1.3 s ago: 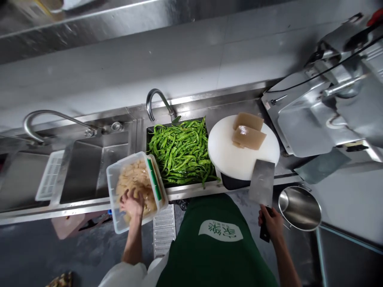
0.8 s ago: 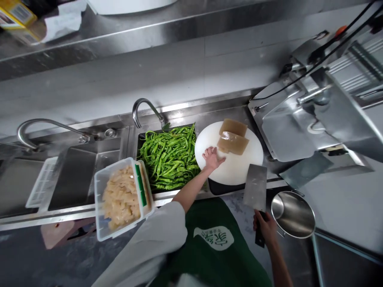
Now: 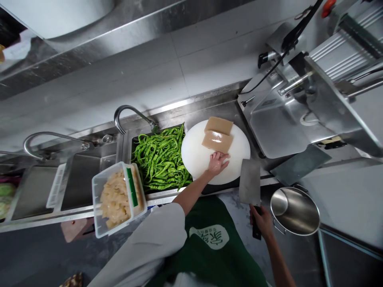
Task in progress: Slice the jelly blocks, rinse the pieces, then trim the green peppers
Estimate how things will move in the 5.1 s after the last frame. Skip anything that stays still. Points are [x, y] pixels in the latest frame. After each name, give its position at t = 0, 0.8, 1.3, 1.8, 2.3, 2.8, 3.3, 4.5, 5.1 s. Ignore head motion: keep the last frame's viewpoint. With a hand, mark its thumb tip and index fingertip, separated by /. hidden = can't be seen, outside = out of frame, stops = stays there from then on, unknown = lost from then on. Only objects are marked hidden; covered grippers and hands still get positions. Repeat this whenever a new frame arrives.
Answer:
steel cleaver with black handle: [250, 187] [236, 186] [195, 181] [142, 186] [248, 200] [274, 179] [251, 154] [215, 161] [243, 167]
tan jelly block: [218, 142] [218, 142] [218, 142] [218, 142] [218, 142] [219, 142] [226, 152] [203, 163] [207, 159]
left hand: [229, 162]/[229, 156] [227, 167]/[228, 158] [185, 169]/[182, 157] [112, 200]/[113, 196] [167, 152]/[171, 148] [218, 137]/[215, 137] [220, 154]/[215, 154] [197, 172]/[198, 172] [207, 175]/[214, 177]
right hand: [248, 204]/[254, 212] [235, 203]/[241, 210] [198, 202]/[203, 202] [156, 206]/[163, 205] [239, 214]/[245, 214] [274, 195]/[273, 198] [262, 171]/[261, 172] [223, 180]/[225, 181] [245, 186]/[246, 186]

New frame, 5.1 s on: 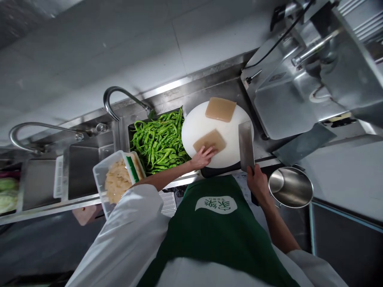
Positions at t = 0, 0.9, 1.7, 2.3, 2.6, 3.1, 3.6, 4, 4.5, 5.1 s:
steel cleaver with black handle: [247, 150] [244, 151] [201, 150] [200, 150] [200, 148] [202, 149] [203, 147] [203, 148] [204, 146] [207, 145]
left hand: [209, 159]/[217, 161] [161, 171]/[164, 168] [194, 156]/[193, 153] [201, 158]/[201, 153] [200, 157]/[200, 152] [203, 156]/[203, 151] [204, 156]/[204, 151] [205, 155]/[205, 150] [207, 155]/[207, 149] [208, 155]/[209, 148]
right hand: [249, 168]/[249, 168] [251, 166]/[253, 166] [212, 167]/[214, 168] [210, 169]/[211, 169] [210, 166]/[212, 168] [212, 166]/[213, 167] [213, 164]/[215, 165] [213, 162]/[215, 164] [215, 162]/[217, 163] [218, 161]/[219, 162]

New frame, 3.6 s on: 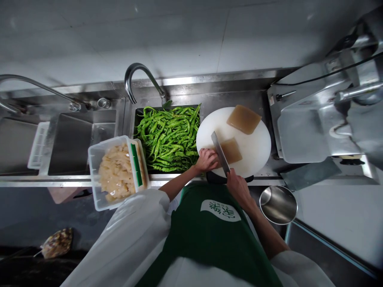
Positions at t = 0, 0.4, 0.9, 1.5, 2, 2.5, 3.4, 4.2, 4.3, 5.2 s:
steel cleaver with black handle: [220, 155] [220, 155] [221, 154] [224, 152] [229, 151] [232, 150] [233, 149] [233, 148] [234, 148] [237, 150]
left hand: [217, 163]/[217, 157] [218, 162]/[218, 156] [220, 163]/[221, 156] [222, 163]/[223, 156] [223, 162]/[225, 155] [225, 163]/[227, 155] [228, 163]/[231, 155] [230, 163]/[233, 155] [229, 163]/[232, 154] [234, 162]/[236, 154]
right hand: [229, 175]/[229, 176] [228, 173]/[228, 174] [230, 173]/[230, 174] [233, 172]/[233, 173] [237, 171]/[237, 173] [240, 170]/[240, 172] [241, 169]/[241, 170] [243, 167]/[243, 169] stops

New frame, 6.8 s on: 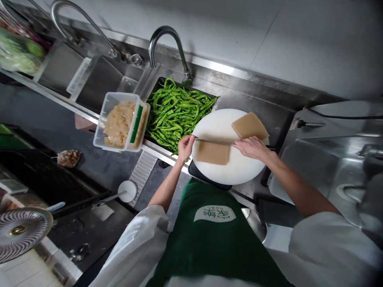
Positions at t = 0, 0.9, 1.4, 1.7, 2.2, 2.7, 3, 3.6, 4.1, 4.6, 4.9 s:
steel cleaver with black handle: [217, 142] [215, 145] [215, 147] [215, 148] [215, 151] [215, 153] [214, 155] [215, 159] [214, 160] [214, 160] [225, 151]
left hand: [194, 136]/[197, 139] [194, 140]/[197, 143] [194, 143]/[198, 145] [192, 145]/[196, 146] [191, 147]/[196, 148] [191, 149]/[195, 150] [193, 151]/[196, 152] [191, 154]/[195, 156] [192, 156]/[195, 158] [190, 156]/[193, 157] [181, 151]/[188, 150]
right hand: [235, 146]/[239, 147] [232, 149]/[237, 150] [233, 151]/[238, 152] [234, 152]/[240, 154] [234, 155]/[240, 156] [235, 158]/[240, 159] [233, 159]/[238, 161] [235, 163]/[240, 164] [234, 164]/[239, 166] [233, 163]/[237, 166] [244, 164]/[250, 170]

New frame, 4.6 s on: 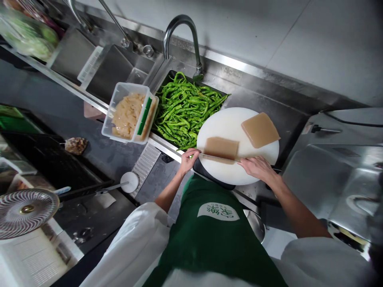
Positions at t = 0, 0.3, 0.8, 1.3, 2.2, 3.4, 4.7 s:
steel cleaver with black handle: [220, 158] [233, 150] [225, 161] [218, 171] [209, 152] [206, 149] [200, 140]
tan jelly block: [221, 150] [221, 150] [221, 150] [220, 150] [220, 148] [220, 143] [210, 127]
left hand: [197, 152]/[200, 153] [188, 147]/[194, 146] [208, 135]/[211, 132] [221, 143]/[232, 142] [221, 141]/[231, 141] [223, 136]/[232, 135] [209, 117]/[222, 116]
right hand: [239, 163]/[244, 166] [252, 164]/[258, 171] unknown

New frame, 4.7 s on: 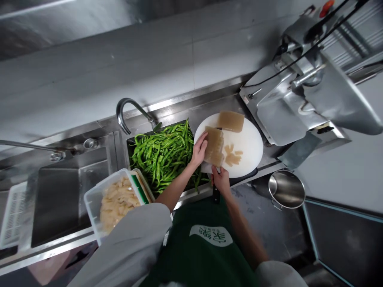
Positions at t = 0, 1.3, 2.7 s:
steel cleaver with black handle: [212, 162] [136, 198] [229, 154]
tan jelly block: [214, 146] [122, 213] hidden
small bunch of jelly pieces: [233, 155] [233, 155] [226, 150]
left hand: [206, 141]/[209, 133] [111, 227]/[114, 219] [234, 150]/[230, 143]
right hand: [211, 165]/[214, 171] [148, 206]/[156, 210] [232, 170]/[236, 175]

